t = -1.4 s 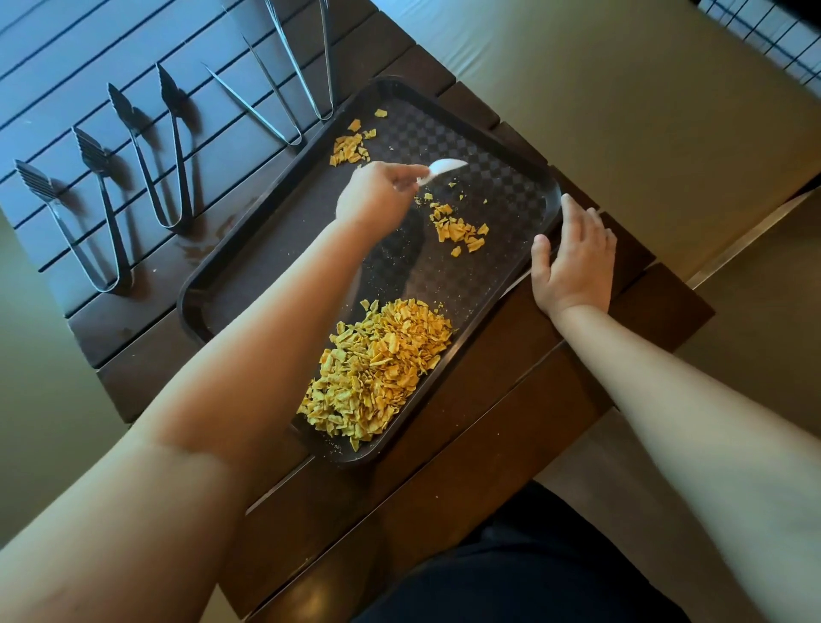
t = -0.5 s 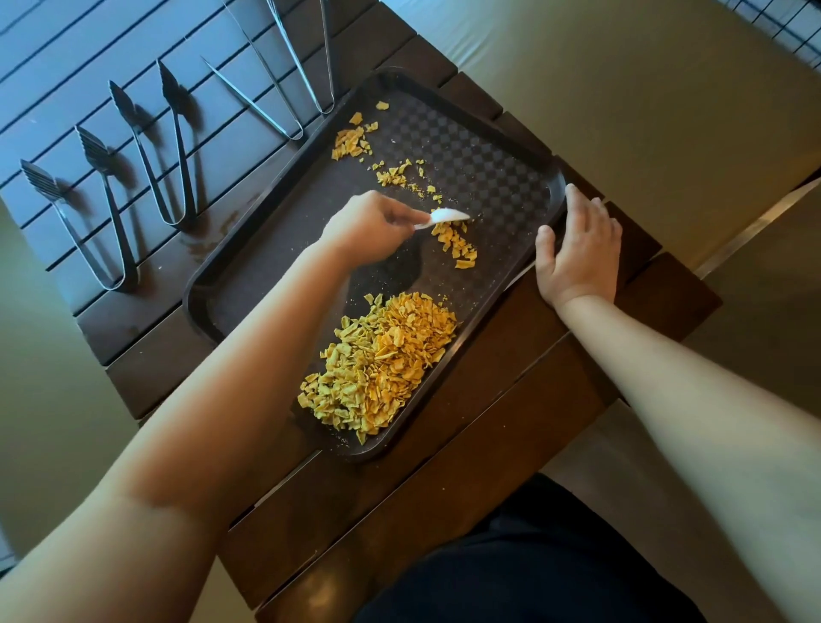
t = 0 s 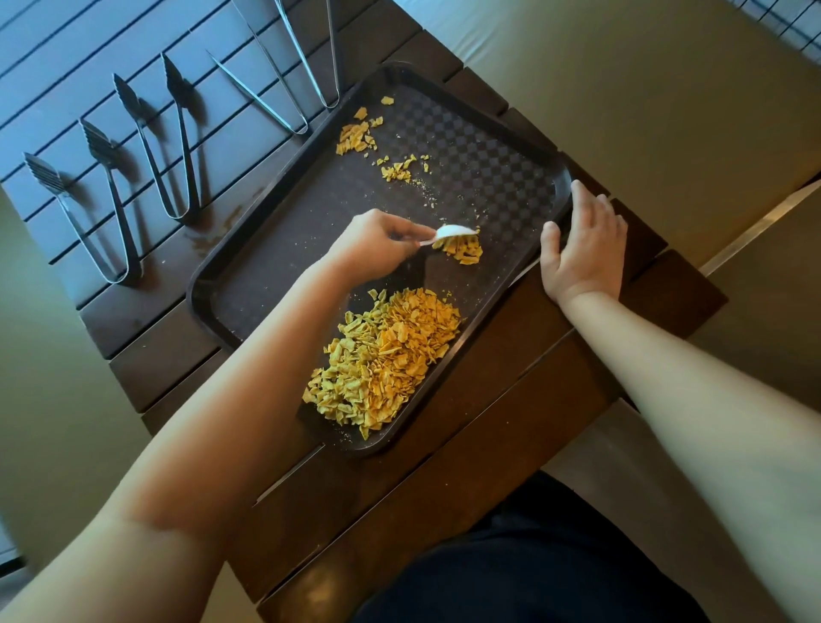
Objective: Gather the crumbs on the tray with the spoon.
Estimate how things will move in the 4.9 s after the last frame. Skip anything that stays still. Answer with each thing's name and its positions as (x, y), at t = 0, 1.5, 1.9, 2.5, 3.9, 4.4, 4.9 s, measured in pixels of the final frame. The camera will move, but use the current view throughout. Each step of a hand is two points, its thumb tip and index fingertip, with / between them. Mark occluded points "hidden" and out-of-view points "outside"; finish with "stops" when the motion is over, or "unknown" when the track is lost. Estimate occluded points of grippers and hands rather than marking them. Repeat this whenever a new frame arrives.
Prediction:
white plastic spoon: (446, 233) (432, 229) (451, 213) (419, 228) (443, 241) (423, 248) (422, 255)
left hand: (410, 237)/(432, 227) (408, 239)/(420, 231) (434, 221)/(441, 212) (399, 240)/(410, 225) (428, 251)/(435, 241) (403, 256)/(414, 247) (407, 262)/(413, 253)

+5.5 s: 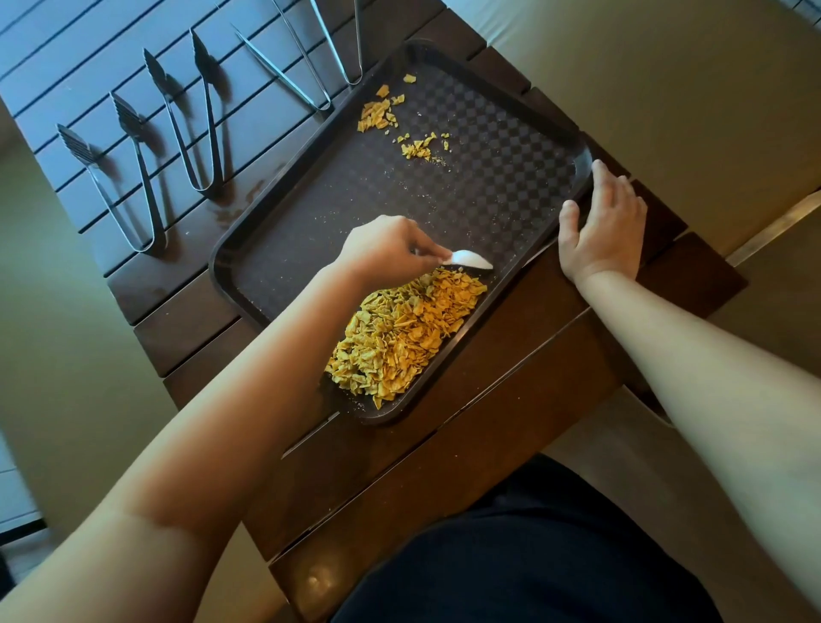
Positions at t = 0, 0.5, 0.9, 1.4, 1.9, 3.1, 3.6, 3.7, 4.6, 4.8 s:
white plastic spoon: (462, 259) (424, 185) (408, 154) (436, 153) (415, 152) (421, 193) (440, 225) (439, 189) (415, 253) (422, 202)
left hand: (446, 257)/(452, 252) (394, 203)/(411, 186) (393, 178)/(398, 161) (408, 175)/(429, 158) (397, 170)/(405, 160) (399, 210)/(411, 205) (418, 223)/(427, 220) (420, 205)/(429, 197) (397, 251)/(404, 247) (409, 223)/(415, 218)

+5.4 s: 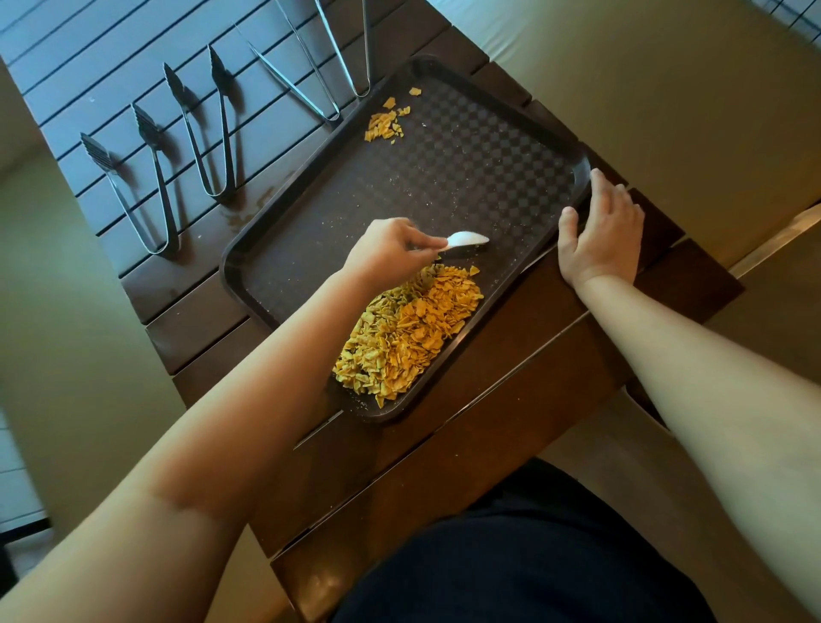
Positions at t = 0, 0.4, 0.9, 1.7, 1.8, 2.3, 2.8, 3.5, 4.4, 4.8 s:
white plastic spoon: (459, 239) (418, 227) (346, 155) (388, 103) (406, 101) (397, 125) (441, 115) (435, 180) (413, 148) (446, 176)
left hand: (439, 252)/(442, 244) (404, 246)/(408, 236) (345, 187)/(340, 164) (378, 131)/(383, 116) (396, 131)/(404, 118) (384, 148)/(388, 137) (428, 136)/(435, 128) (412, 193)/(419, 186) (406, 172)/(408, 165) (420, 186)/(427, 182)

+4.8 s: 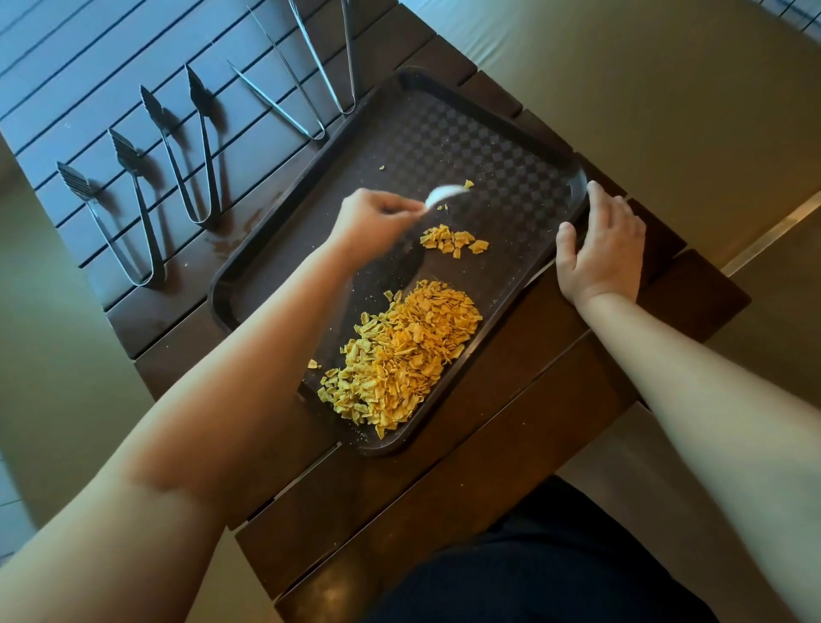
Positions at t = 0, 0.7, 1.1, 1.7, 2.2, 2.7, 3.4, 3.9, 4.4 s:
white plastic spoon: (439, 195) (354, 170) (435, 219) (444, 188) (454, 215) (425, 221) (431, 268) (445, 279) (452, 244)
left hand: (412, 206)/(419, 202) (347, 193)/(348, 184) (409, 242)/(419, 237) (421, 207)/(431, 200) (432, 232)/(441, 225) (403, 237)/(410, 232) (410, 283)/(417, 276) (422, 287)/(427, 283) (430, 261)/(435, 253)

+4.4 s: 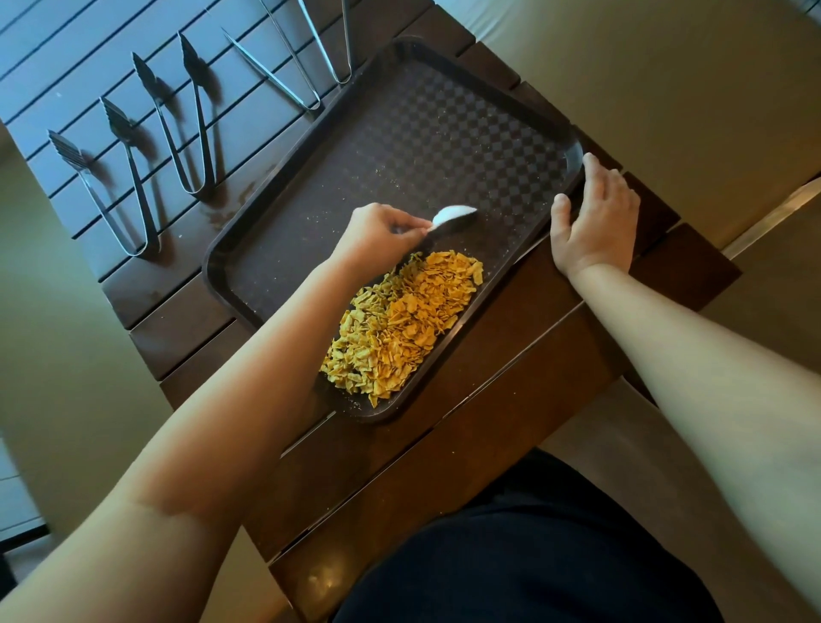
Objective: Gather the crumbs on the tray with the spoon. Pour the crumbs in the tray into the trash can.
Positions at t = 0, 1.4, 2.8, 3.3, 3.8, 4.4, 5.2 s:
white plastic spoon: (446, 214) (442, 238) (238, 301) (347, 249) (651, 276) outside (769, 351)
dark brown plastic tray: (395, 226) (395, 226) (393, 267) (544, 261) outside outside outside
pile of yellow crumbs: (399, 322) (394, 323) (397, 350) (506, 344) (774, 405) outside (809, 410)
left hand: (424, 231)/(429, 225) (427, 243)/(429, 237) (246, 339)/(238, 344) (346, 303)/(336, 294) (641, 330)/(608, 309) outside (756, 367)/(742, 344)
right hand: (562, 192)/(591, 157) (564, 192)/(592, 155) (522, 309)/(521, 297) (700, 313)/(656, 297) outside outside outside

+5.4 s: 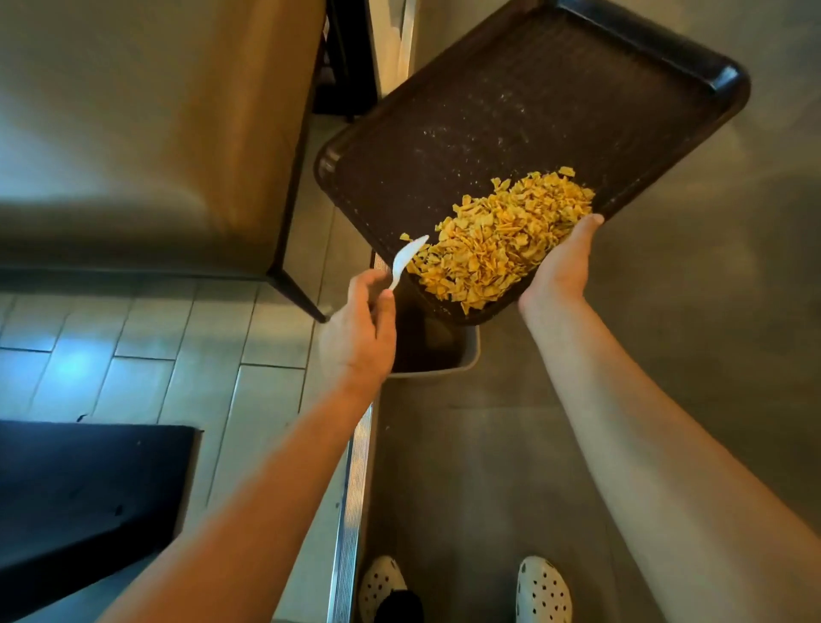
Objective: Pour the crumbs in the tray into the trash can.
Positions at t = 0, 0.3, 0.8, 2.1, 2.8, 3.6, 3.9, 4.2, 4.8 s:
white plastic spoon: (403, 258) (419, 257) (423, 267) (419, 301) (415, 308) (409, 292) (409, 290) (419, 285) (382, 270)
dark brown plastic tray: (526, 144) (492, 199) (475, 211) (473, 216) stops
pile of yellow crumbs: (499, 239) (471, 265) (460, 262) (456, 276) (453, 278) (454, 276) (455, 276) (455, 275) (453, 266)
left hand: (386, 286)/(382, 268) (398, 274)/(398, 258) (406, 277)/(409, 263) (410, 303)/(410, 302) (404, 303)/(404, 307) (392, 289)/(392, 288) (397, 292)/(399, 291) (406, 291)/(411, 290) (370, 271)/(367, 261)
right hand: (584, 215)/(546, 222) (532, 245)/(501, 246) (511, 244)/(486, 239) (506, 245)/(484, 241) (505, 246)/(483, 246) stops

